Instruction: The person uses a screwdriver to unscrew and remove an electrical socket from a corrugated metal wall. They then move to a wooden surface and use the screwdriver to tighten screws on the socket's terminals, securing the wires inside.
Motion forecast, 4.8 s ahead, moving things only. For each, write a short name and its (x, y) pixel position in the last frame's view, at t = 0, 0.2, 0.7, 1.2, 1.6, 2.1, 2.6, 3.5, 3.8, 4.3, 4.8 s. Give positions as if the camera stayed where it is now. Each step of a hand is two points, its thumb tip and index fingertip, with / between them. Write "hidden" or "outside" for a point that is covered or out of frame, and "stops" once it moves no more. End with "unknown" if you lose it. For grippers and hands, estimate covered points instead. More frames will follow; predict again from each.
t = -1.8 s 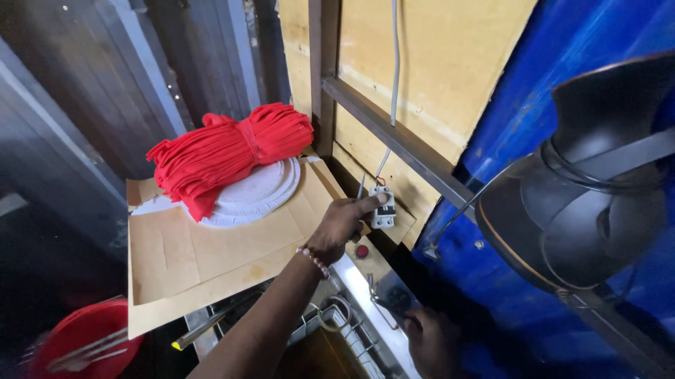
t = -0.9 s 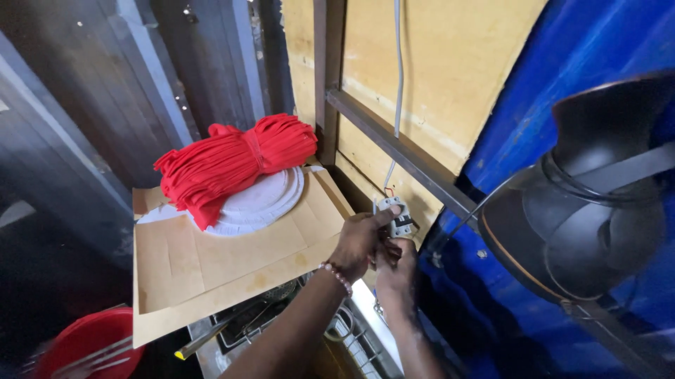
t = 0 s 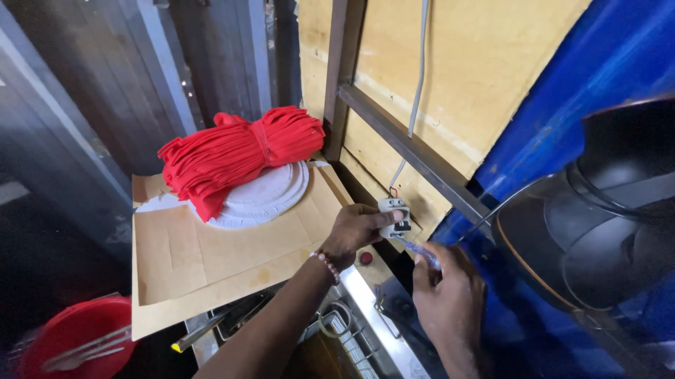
small blue screwdriver: (420, 251) (414, 248) (417, 246) (410, 240) (428, 234) (421, 232) (421, 229) (415, 222) (415, 216) (413, 210) (411, 207)
left hand: (400, 214)/(390, 220) (401, 216)/(386, 217) (399, 214)/(383, 216) (404, 211)/(388, 226) (399, 206)/(389, 221) (400, 206)/(385, 223) (401, 204)/(387, 224) (397, 203)/(386, 221) (396, 198)/(386, 217) (397, 194)/(385, 216) (393, 190)/(384, 215)
right hand: (420, 261)/(419, 242) (404, 253)/(411, 235) (404, 249)/(427, 226) (422, 236)/(434, 246) (434, 245)/(430, 229) (429, 236)/(424, 224) (427, 234)/(421, 225) (423, 230)/(409, 216) (420, 222)/(412, 216) (418, 212)/(410, 206) (415, 212)/(408, 201)

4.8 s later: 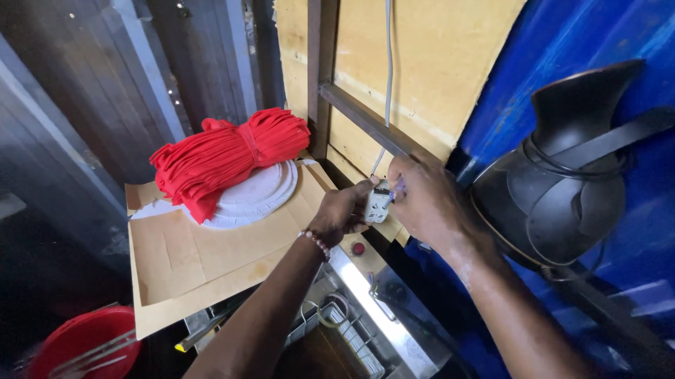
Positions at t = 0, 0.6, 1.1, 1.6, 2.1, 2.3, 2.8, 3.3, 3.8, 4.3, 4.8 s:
white circuit breaker socket: (378, 203) (380, 204) (381, 205) (395, 210) stops
small blue screwdriver: (394, 193) (444, 297) (442, 300) (440, 304) (429, 296) (429, 287) (434, 277) stops
black power cable with coloured wire ends: hidden hidden hidden (416, 290) (406, 278) (407, 271) (409, 262) stops
left hand: (378, 181)/(372, 205) (377, 182)/(376, 208) (380, 188)/(377, 210) (392, 193)/(389, 220) (390, 190)/(389, 220) (387, 189)/(385, 216) (387, 188)/(385, 216) (384, 184)/(388, 213) (386, 186)/(388, 216) (383, 184)/(386, 212) (388, 188)/(388, 216)
right hand: (398, 197)/(391, 188) (437, 296)/(427, 294) (404, 308)/(406, 320) (425, 305)/(419, 294) (420, 297)/(415, 283) (424, 293)/(417, 275) (428, 284)/(417, 284) (425, 275)/(414, 267) (422, 279)/(416, 266) (417, 281)/(408, 270) (422, 280)/(412, 271)

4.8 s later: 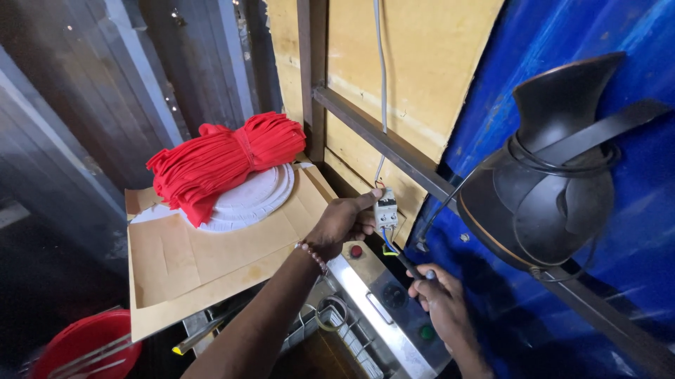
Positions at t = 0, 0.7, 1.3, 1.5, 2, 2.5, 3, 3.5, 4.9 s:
small blue screwdriver: (431, 277) (438, 267) (441, 259) (440, 261) (439, 263) (434, 266) (426, 269) (422, 272) (421, 277)
black power cable with coloured wire ends: (407, 263) (404, 260) (410, 247) (410, 248) (406, 246) (405, 251) (400, 253) (396, 255) (395, 257)
left hand: (380, 190)/(382, 219) (376, 186)/(379, 216) (377, 185)/(379, 214) (376, 184)/(379, 212) (378, 185)/(381, 214) (384, 189)/(387, 221) (378, 194)/(388, 224) (377, 197)/(390, 228) (381, 200)/(396, 221)
right hand: (419, 283)/(408, 274) (422, 280)/(411, 279) (433, 267)/(422, 271) (430, 269)/(419, 269) (414, 256)/(416, 268) (414, 260)/(414, 269) (407, 263)/(408, 264) (403, 264)/(404, 264) (405, 270)/(404, 265)

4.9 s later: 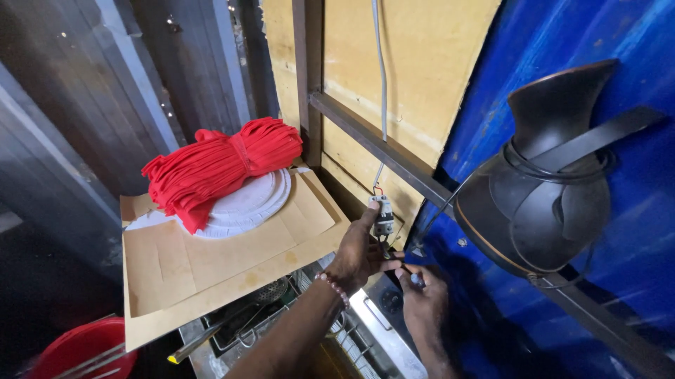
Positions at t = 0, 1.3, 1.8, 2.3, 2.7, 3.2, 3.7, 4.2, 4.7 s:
small blue screwdriver: (416, 279) (422, 234) (403, 220) (402, 221) (401, 222) (390, 221) (396, 221) (389, 220) (396, 223)
right hand: (400, 272)/(398, 267) (406, 235)/(418, 234) (407, 224)/(406, 216) (409, 221)/(404, 215) (409, 225)/(411, 210) (395, 215)/(404, 215) (396, 221)/(404, 209) (399, 213)/(416, 214) (393, 224)/(414, 216)

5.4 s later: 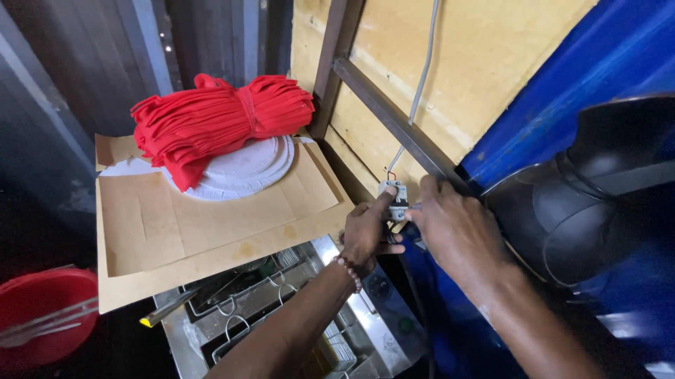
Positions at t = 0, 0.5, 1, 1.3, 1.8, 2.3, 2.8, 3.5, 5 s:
right hand: (411, 212)/(428, 201) (415, 222)/(420, 208) (414, 216)/(431, 216) (419, 217)/(416, 213) (416, 218)/(426, 222) (415, 217)/(405, 209) (416, 215)/(404, 204) (409, 209)/(418, 209) (408, 214)/(406, 198)

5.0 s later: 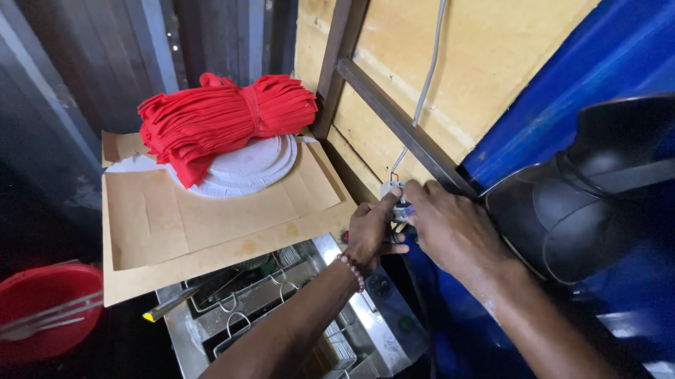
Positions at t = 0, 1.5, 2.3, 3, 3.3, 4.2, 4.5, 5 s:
left hand: (399, 190)/(391, 210) (394, 187)/(385, 210) (398, 187)/(387, 209) (390, 187)/(387, 212) (382, 198)/(386, 211) (383, 211)/(386, 213) (385, 212)/(386, 212) (386, 220)/(384, 214)
right hand: (410, 214)/(408, 198) (404, 217)/(404, 204) (406, 213)/(407, 212) (417, 216)/(411, 210) (418, 215)/(412, 214) (409, 216)/(415, 223) (405, 212)/(410, 217) (414, 217)/(410, 215)

